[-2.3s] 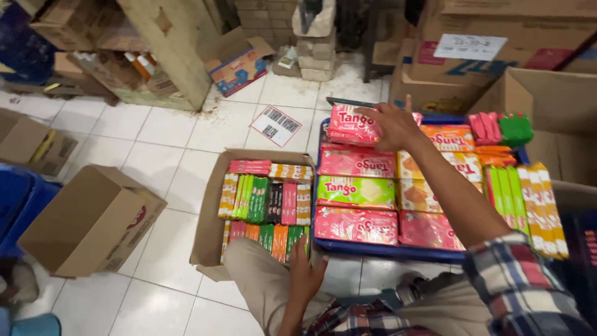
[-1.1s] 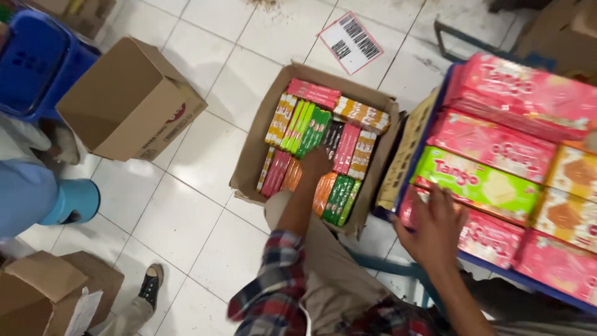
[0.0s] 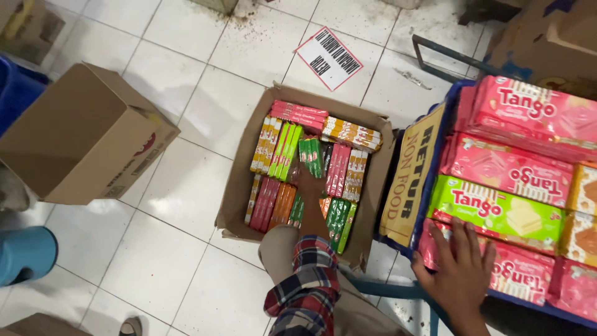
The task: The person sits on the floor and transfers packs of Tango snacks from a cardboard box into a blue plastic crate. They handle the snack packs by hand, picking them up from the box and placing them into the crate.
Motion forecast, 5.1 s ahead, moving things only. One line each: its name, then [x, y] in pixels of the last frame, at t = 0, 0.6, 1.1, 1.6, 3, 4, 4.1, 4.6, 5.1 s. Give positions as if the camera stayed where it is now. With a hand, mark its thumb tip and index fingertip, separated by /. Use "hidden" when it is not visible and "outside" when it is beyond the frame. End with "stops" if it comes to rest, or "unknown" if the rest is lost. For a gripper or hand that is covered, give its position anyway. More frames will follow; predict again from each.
bunch of dark green Tango packs: [312, 157] [340, 200] [447, 243] [522, 230] [547, 217] stops
bunch of lime green Tango packs: [285, 150] [285, 150] [285, 150] [285, 150] [282, 151] [296, 174] [301, 184] [363, 261] outside
left hand: [327, 180]/[297, 163] [335, 224]/[339, 209] [465, 309]/[417, 254] [430, 298]/[410, 259] [297, 194]/[283, 172] [303, 178]/[290, 167] [308, 187]/[294, 182] [360, 304]/[337, 264] outside/[538, 329]
right hand: [420, 257]/[434, 229] [409, 268]/[430, 239] [494, 285]/[492, 234] [573, 277]/[578, 230] [374, 263]/[382, 245] [368, 256]/[375, 232] [367, 260]/[374, 235] [421, 325]/[423, 262] outside

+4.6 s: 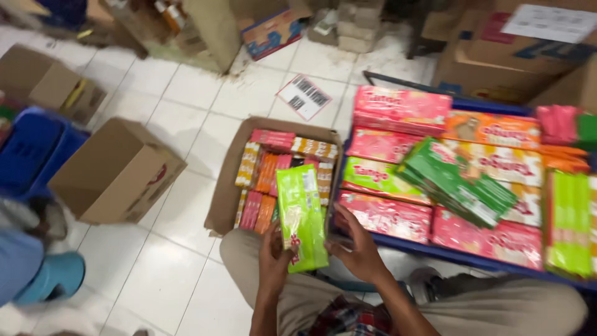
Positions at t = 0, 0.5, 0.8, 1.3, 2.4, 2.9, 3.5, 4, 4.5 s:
bunch of lime green Tango packs: [301, 217] [539, 223] [580, 203] [571, 196] hidden hidden hidden outside outside
bunch of yellow and white Tango packs: [247, 164] [247, 164] [247, 164] [247, 164] [247, 164] [254, 154] [259, 175] [326, 201] [538, 190]
left hand: [297, 247]/[282, 221] [420, 274]/[416, 243] [407, 279]/[407, 256] [398, 277]/[398, 256] [262, 189]/[254, 180] [259, 178]/[246, 169] [255, 179]/[253, 183] [323, 243]/[305, 215] [419, 297]/[413, 262]
right hand: [327, 244]/[337, 207] [522, 242]/[568, 209] [569, 216]/outside [557, 203]/[588, 189] [349, 228]/[351, 226] [252, 151]/[237, 151] [364, 225]/[365, 212] [340, 251]/[361, 205] [537, 252]/[592, 197]

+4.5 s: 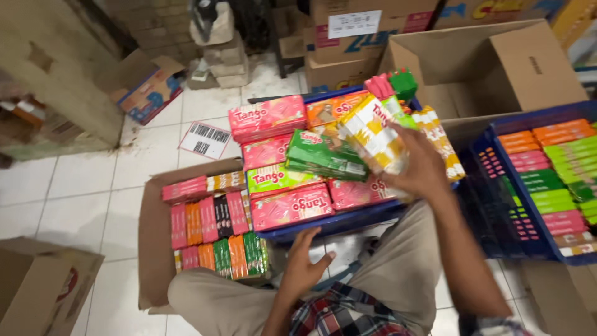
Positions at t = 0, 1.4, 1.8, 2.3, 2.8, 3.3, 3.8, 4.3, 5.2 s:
bunch of yellow and white Tango packs: [375, 138] [363, 122] stops
bunch of yellow and white Tango packs: [226, 181] [226, 181] [226, 181] [226, 181] [227, 182] [219, 182] [234, 228] [296, 191] [304, 177]
left hand: [333, 254]/[322, 231] [261, 254]/[257, 246] [246, 241]/[242, 235] [237, 202]/[234, 192] [245, 174]/[247, 167] [222, 194]/[210, 185] [235, 236]/[206, 229] [272, 250]/[254, 239] [261, 277]/[252, 268]
right hand: [382, 179]/[389, 128] [288, 238]/[288, 234] [267, 224]/[265, 212] [275, 223]/[280, 203] [293, 242]/[297, 214] [269, 225]/[271, 203] [256, 277]/[260, 220] [314, 222]/[297, 182] [292, 282]/[290, 283]

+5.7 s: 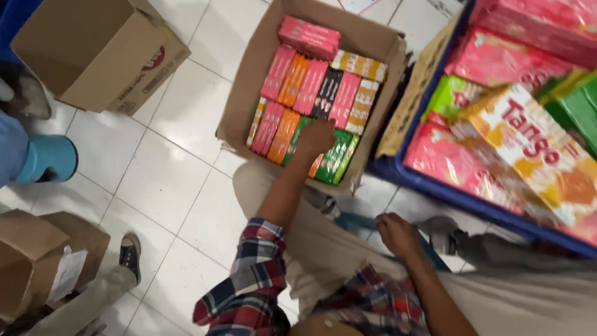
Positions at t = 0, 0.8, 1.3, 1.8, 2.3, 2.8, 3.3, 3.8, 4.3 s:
bunch of pink Tango packs: [309, 37] [308, 35] [323, 43] [342, 109] [544, 241] outside outside outside outside
left hand: [335, 140]/[335, 128] [319, 57]/[336, 29] [313, 55]/[316, 36] [345, 141]/[322, 105] [536, 262]/[509, 195] [436, 212]/[428, 183] [438, 217]/[434, 195] [456, 208]/[456, 179] [463, 217]/[459, 181]
right hand: [378, 226]/[375, 222] [359, 185]/[365, 184] [350, 206]/[360, 177] [344, 208]/[372, 172] [493, 283]/[592, 264] outside outside outside outside

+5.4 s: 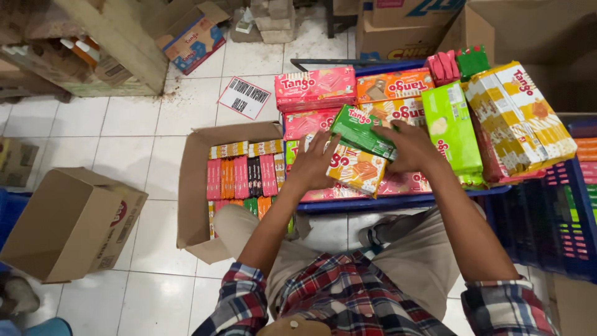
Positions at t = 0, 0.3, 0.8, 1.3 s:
bunch of dark green Tango packs: [364, 132] [376, 130] [371, 138] [375, 143]
left hand: [334, 188]/[340, 140] [328, 190]/[336, 146] [329, 195]/[342, 157] [340, 209]/[317, 178]
right hand: [387, 172]/[373, 133] [396, 172]/[395, 133] [391, 167]/[373, 129] [382, 163]/[369, 121]

